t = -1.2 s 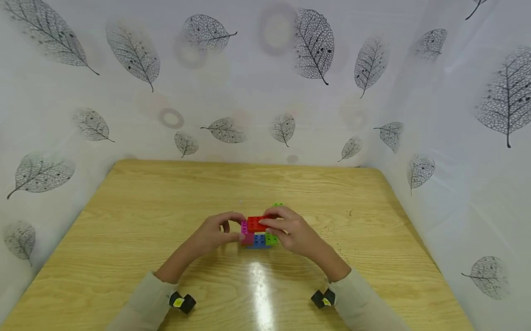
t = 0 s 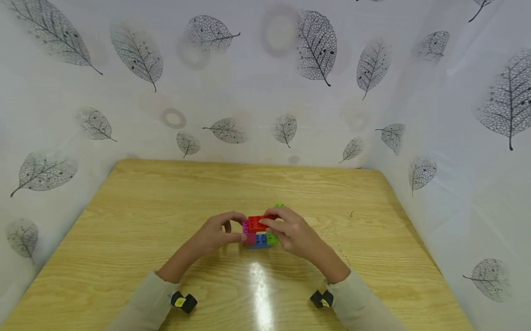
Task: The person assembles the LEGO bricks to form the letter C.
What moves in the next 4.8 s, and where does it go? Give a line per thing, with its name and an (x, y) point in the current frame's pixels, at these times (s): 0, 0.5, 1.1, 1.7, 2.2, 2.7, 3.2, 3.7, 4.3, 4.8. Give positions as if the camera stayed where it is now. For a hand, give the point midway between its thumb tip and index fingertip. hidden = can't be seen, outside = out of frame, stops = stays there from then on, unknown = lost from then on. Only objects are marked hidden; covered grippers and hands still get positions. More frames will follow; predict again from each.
small lime green LEGO brick: (280, 206) (280, 206) (280, 206) (280, 206) (280, 206) (280, 206) (280, 206) (280, 210) (279, 212) (281, 224)
right hand: (263, 228) (266, 227) (265, 228) (265, 229) (268, 227) (286, 211) (281, 210) (280, 213) (278, 217) (280, 229)

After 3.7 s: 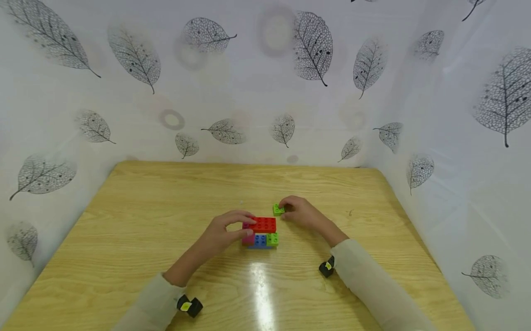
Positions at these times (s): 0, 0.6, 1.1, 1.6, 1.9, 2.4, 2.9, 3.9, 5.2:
small lime green LEGO brick: (279, 210) (278, 212) (280, 223) (279, 228) (279, 229) (279, 228) (278, 227) stops
right hand: (279, 213) (277, 217) (279, 229) (278, 236) (277, 236) (276, 236) (277, 235) (278, 234) (277, 227)

